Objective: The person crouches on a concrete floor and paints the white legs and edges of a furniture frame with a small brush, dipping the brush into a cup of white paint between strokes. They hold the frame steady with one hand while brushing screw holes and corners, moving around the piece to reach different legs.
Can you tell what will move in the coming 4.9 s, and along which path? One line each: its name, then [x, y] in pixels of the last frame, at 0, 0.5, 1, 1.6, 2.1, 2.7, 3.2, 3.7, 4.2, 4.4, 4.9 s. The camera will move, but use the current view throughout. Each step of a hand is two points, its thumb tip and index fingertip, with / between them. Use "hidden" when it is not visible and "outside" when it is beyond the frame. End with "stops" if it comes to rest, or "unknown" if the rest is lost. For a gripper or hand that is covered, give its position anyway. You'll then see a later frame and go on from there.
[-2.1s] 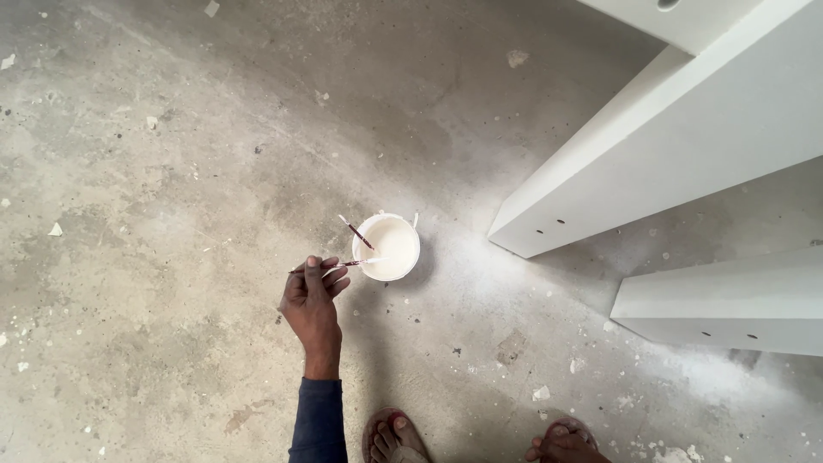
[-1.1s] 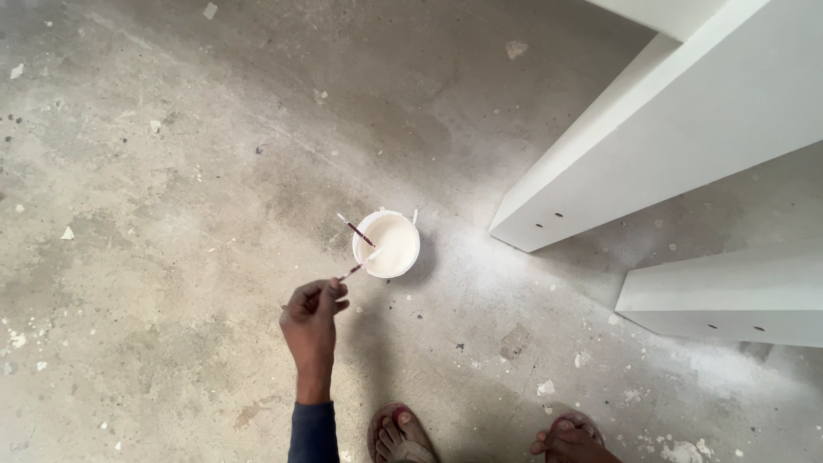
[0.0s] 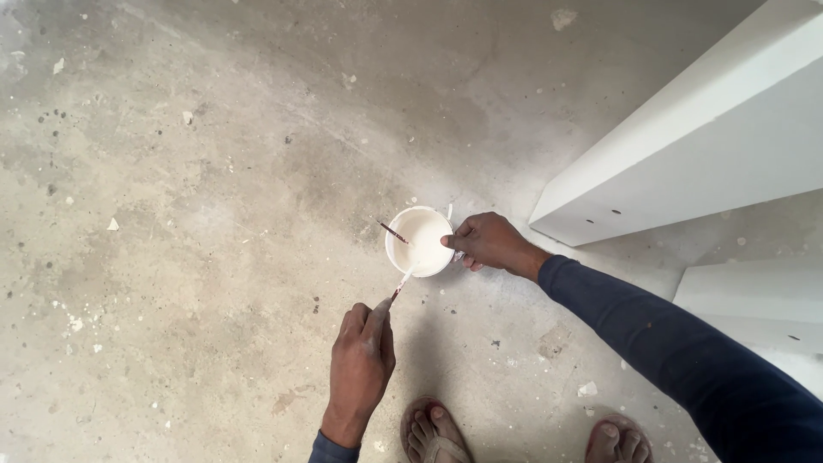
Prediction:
thin maroon paintbrush with white-coated tip: [395, 295] [400, 292] [401, 290] [401, 293] [402, 294] [400, 299] [400, 300] [402, 299] [406, 299] [401, 310] [401, 310]
left hand: [387, 323]/[386, 300] [392, 314]/[391, 295] [395, 308]/[395, 291] [393, 315]/[393, 298] [395, 314]/[395, 299] [392, 316]/[392, 305] [392, 316]/[393, 305] [394, 318]/[393, 307] [397, 317]/[396, 307] [392, 328]/[391, 318] [394, 327]/[394, 315]

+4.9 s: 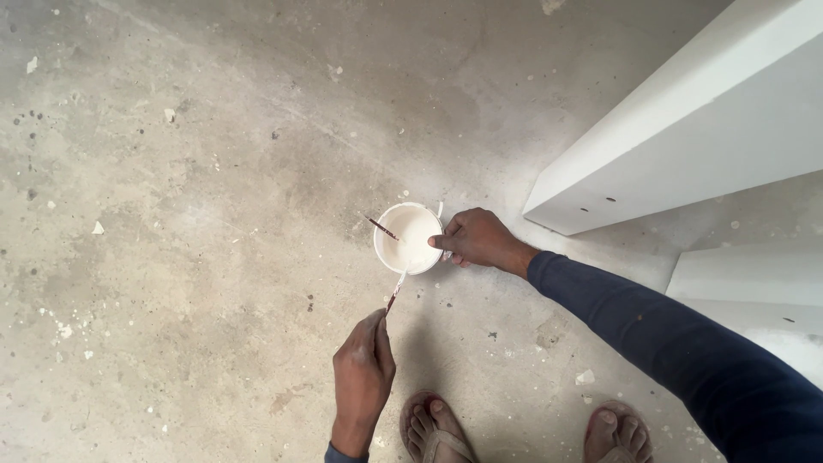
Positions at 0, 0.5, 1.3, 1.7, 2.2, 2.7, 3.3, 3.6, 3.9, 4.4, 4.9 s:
thin maroon paintbrush with white-coated tip: [390, 305] [392, 303] [398, 289] [395, 296] [395, 299] [396, 303] stops

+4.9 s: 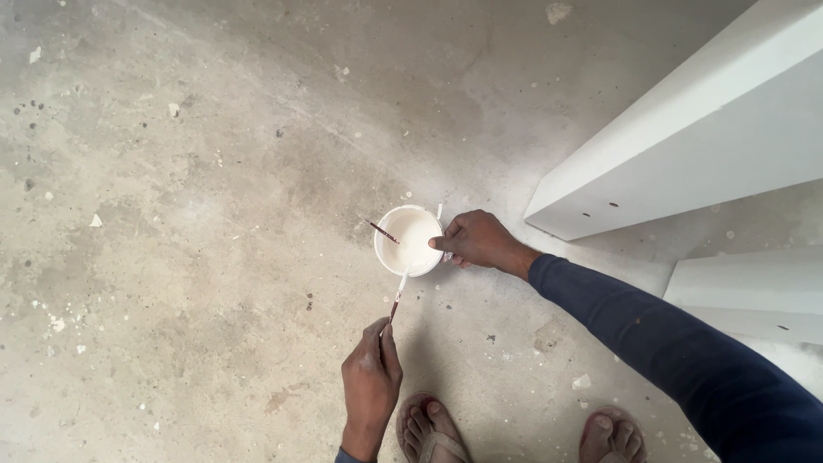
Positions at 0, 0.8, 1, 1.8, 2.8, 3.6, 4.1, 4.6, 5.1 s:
thin maroon paintbrush with white-coated tip: [393, 309] [391, 310] [395, 298] [394, 305] [390, 305] [381, 310] [372, 309] [367, 309] [366, 306]
left hand: [388, 330]/[386, 320] [382, 330]/[385, 323] [384, 318]/[387, 312] [382, 323]/[388, 321] [380, 324]/[383, 318] [371, 334]/[370, 325] [362, 335]/[360, 322] [358, 332]/[356, 320] [356, 331]/[354, 318]

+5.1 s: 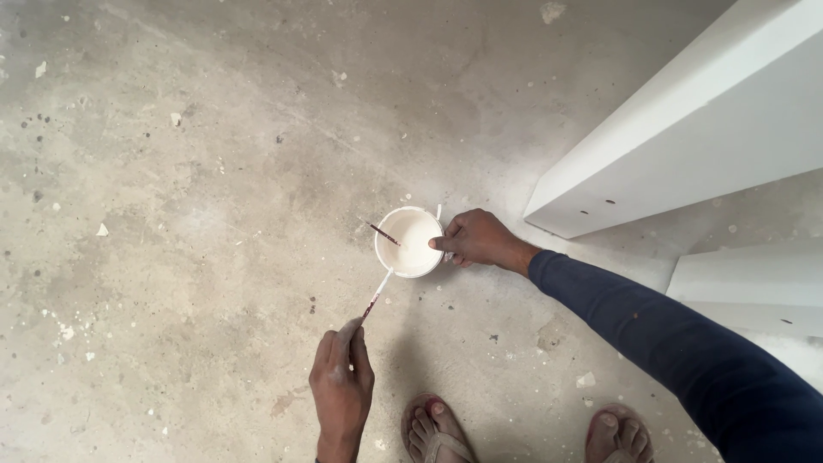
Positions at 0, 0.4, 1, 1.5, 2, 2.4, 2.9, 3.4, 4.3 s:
thin maroon paintbrush with white-coated tip: [368, 309] [365, 304] [364, 301] [369, 275] [391, 240] [395, 234] [353, 245] [341, 246] [458, 230]
left hand: [359, 334]/[356, 320] [359, 330]/[356, 316] [356, 331]/[354, 314] [356, 297]/[354, 291] [391, 245]/[387, 247] [388, 235]/[381, 242] [339, 245]/[343, 260] [314, 263]/[329, 272] [422, 248]/[430, 249]
right hand: [432, 244]/[449, 248] [431, 244]/[449, 247] [431, 241]/[450, 248] [458, 272]/[479, 274] [537, 342]/[548, 329] [534, 338]/[547, 325] [533, 335]/[549, 329] [534, 329]/[550, 326] [550, 321]/[565, 311]

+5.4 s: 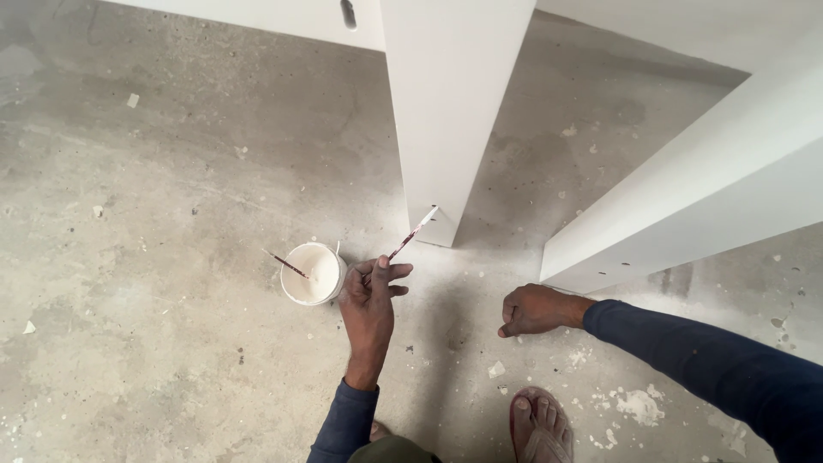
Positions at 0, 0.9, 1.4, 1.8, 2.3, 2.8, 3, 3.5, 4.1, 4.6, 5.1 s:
thin maroon paintbrush with white-coated tip: [405, 240] [443, 246] [435, 244] [420, 243] stops
left hand: [380, 259]/[387, 262] [436, 274]/[428, 275] [422, 269]/[414, 271] [399, 264]/[399, 272] [399, 266]/[399, 273] [395, 268]/[396, 274] [398, 269]/[399, 274] [399, 269]/[400, 275] [400, 266]/[397, 270] [401, 259]/[398, 268] [405, 266]/[399, 270]

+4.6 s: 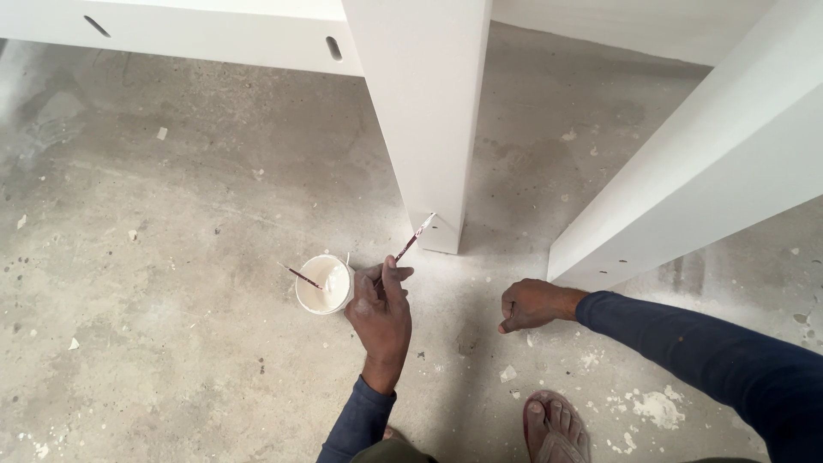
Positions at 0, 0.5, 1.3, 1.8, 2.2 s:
thin maroon paintbrush with white-coated tip: [409, 244] [411, 246] [411, 246] [331, 271] [321, 294]
left hand: [393, 262]/[392, 272] [398, 268]/[393, 273] [395, 270]/[391, 273] [316, 295]/[315, 297] [310, 297]/[307, 298]

